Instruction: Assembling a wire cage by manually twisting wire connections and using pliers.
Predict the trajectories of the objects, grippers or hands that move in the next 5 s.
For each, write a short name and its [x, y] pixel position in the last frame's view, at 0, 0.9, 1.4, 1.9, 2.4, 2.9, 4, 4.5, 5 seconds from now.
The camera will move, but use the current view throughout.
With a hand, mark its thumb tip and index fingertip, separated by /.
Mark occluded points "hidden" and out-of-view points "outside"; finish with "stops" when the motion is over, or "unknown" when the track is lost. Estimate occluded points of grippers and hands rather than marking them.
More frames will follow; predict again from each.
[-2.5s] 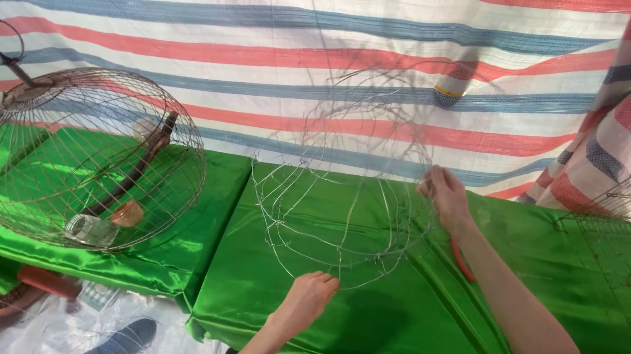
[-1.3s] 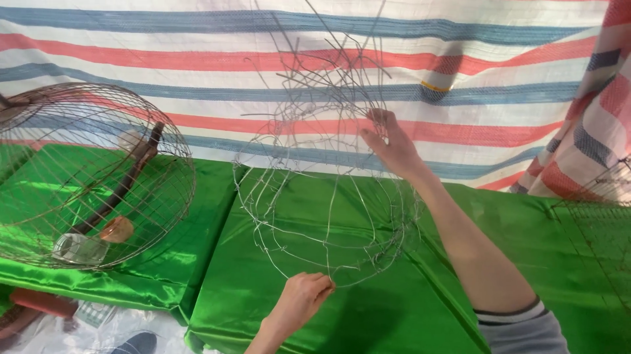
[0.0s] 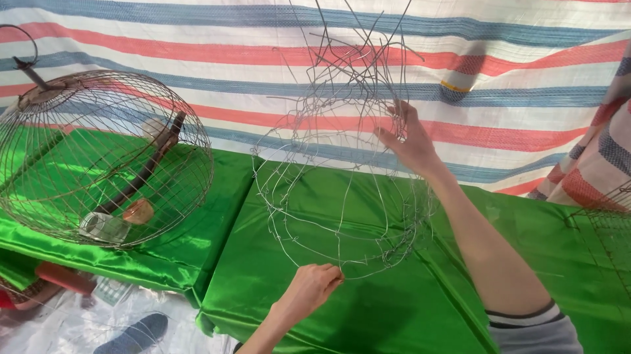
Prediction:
silver wire cage frame: [342, 165] [344, 165] [344, 165] [347, 165] [344, 165] [345, 164] [346, 161] [371, 148] [383, 135]
left hand: [344, 280]/[341, 282] [343, 283]/[340, 285] [343, 282]/[338, 285] [344, 282]/[339, 284] [344, 281]/[338, 284] [343, 281]/[339, 284] [340, 280]/[338, 283] [349, 264]/[351, 279] [362, 254]/[361, 274]
right hand: [374, 131]/[392, 105] [377, 132]/[394, 112] [379, 131]/[393, 113] [384, 129]/[396, 113] [387, 128]/[399, 113] [385, 128]/[398, 113] [383, 126]/[395, 112] [447, 108]/[452, 87] [491, 86]/[488, 70]

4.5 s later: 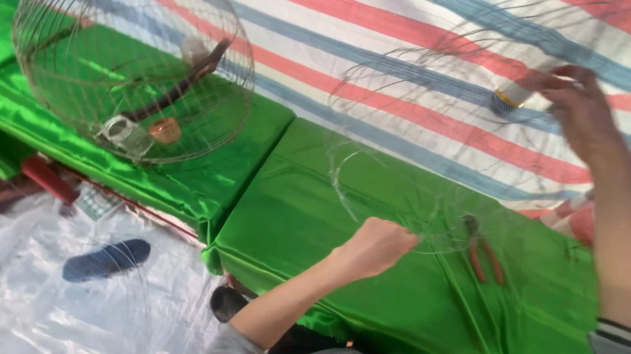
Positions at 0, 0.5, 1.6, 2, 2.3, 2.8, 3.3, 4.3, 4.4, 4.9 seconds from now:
silver wire cage frame: [449, 123] [464, 111] [419, 131] [431, 138] [419, 135] [422, 150] [417, 156] [427, 154] [427, 152] [424, 144]
left hand: [396, 236]/[396, 250] [414, 228]/[410, 247] [387, 247]/[381, 252] [396, 252]/[390, 256] [390, 250]/[388, 251] [390, 252]/[390, 252] [386, 251]/[386, 252] [391, 253]/[391, 255] [391, 254]/[390, 254] [392, 252]/[392, 248]
right hand: [544, 95]/[558, 74] [596, 82]/[602, 62] [493, 104]/[514, 68] [565, 186]/[589, 168] [521, 233]/[526, 217] [552, 301]/[540, 285] [513, 305]/[497, 291] [407, 254]/[399, 251] [407, 256]/[399, 253] [387, 263]/[382, 250]

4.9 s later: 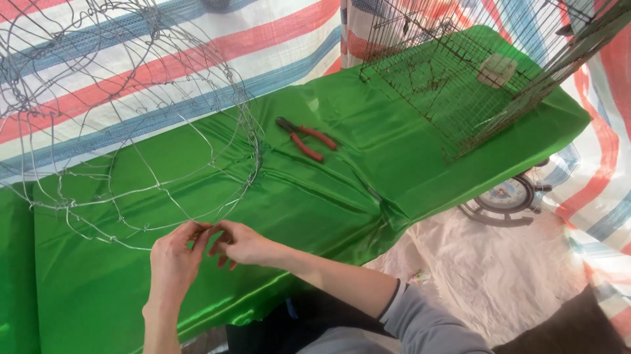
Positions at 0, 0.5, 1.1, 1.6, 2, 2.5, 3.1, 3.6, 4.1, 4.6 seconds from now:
right hand: [213, 246]/[205, 238] [206, 217]/[204, 227] [213, 213]/[214, 216] [234, 204]/[230, 201] [239, 201]/[230, 202] [222, 213]/[222, 206] [206, 211]/[220, 198] [207, 215]/[215, 204] [208, 240]/[214, 205] [201, 243]/[207, 214]

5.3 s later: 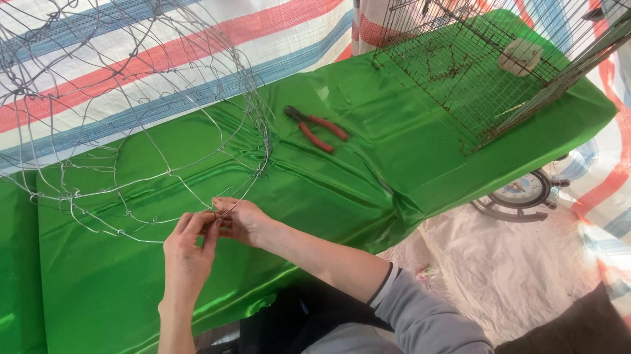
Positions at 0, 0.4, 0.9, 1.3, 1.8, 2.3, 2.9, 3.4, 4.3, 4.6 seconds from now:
right hand: [212, 201]/[211, 201] [204, 212]/[201, 196] [203, 208]/[200, 205] [202, 204]/[202, 207] [207, 209]/[202, 195] [210, 203]/[202, 185] [210, 203]/[207, 184] [216, 203]/[213, 186] [217, 202]/[214, 190] [216, 205]/[213, 192]

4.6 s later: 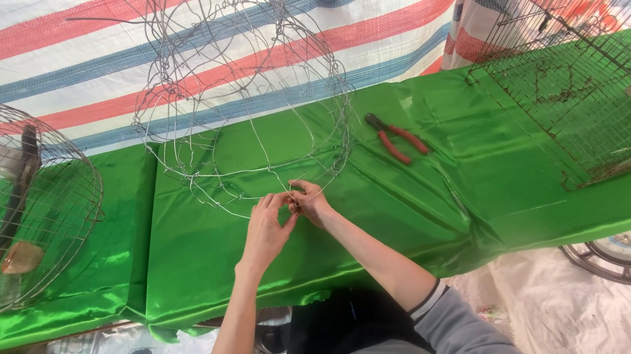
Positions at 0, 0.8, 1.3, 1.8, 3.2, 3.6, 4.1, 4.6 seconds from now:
silver wire cage frame: [245, 103] [240, 83] [243, 75] [239, 77] [241, 85] stops
left hand: [297, 218]/[294, 201] [288, 188]/[289, 190] [281, 176]/[283, 174] [276, 176]/[278, 176] [287, 199]/[287, 201] [292, 205]/[291, 200] stops
right hand: [291, 194]/[290, 182] [296, 182]/[292, 169] [299, 163]/[291, 166] [306, 171]/[294, 173] [304, 173]/[300, 177] [307, 174]/[298, 177] [294, 181]/[300, 173] [301, 188]/[305, 174]

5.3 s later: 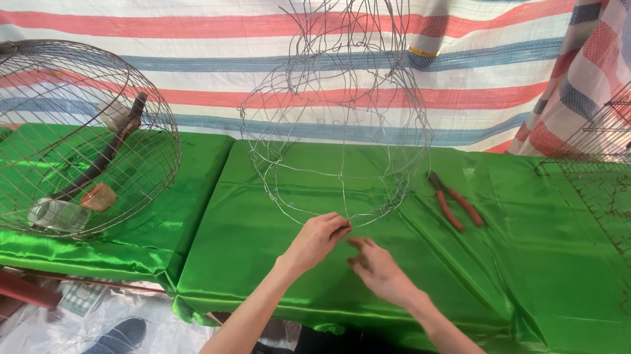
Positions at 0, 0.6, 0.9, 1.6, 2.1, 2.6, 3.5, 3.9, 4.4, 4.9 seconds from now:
right hand: [351, 265]/[346, 240] [344, 184]/[343, 173] [342, 183]/[346, 184] [384, 219]/[375, 213] [370, 209]/[365, 214] [342, 192]/[356, 183] [369, 210]/[360, 183] [371, 228]/[362, 218] [370, 275]/[356, 271] [353, 275]/[347, 276]

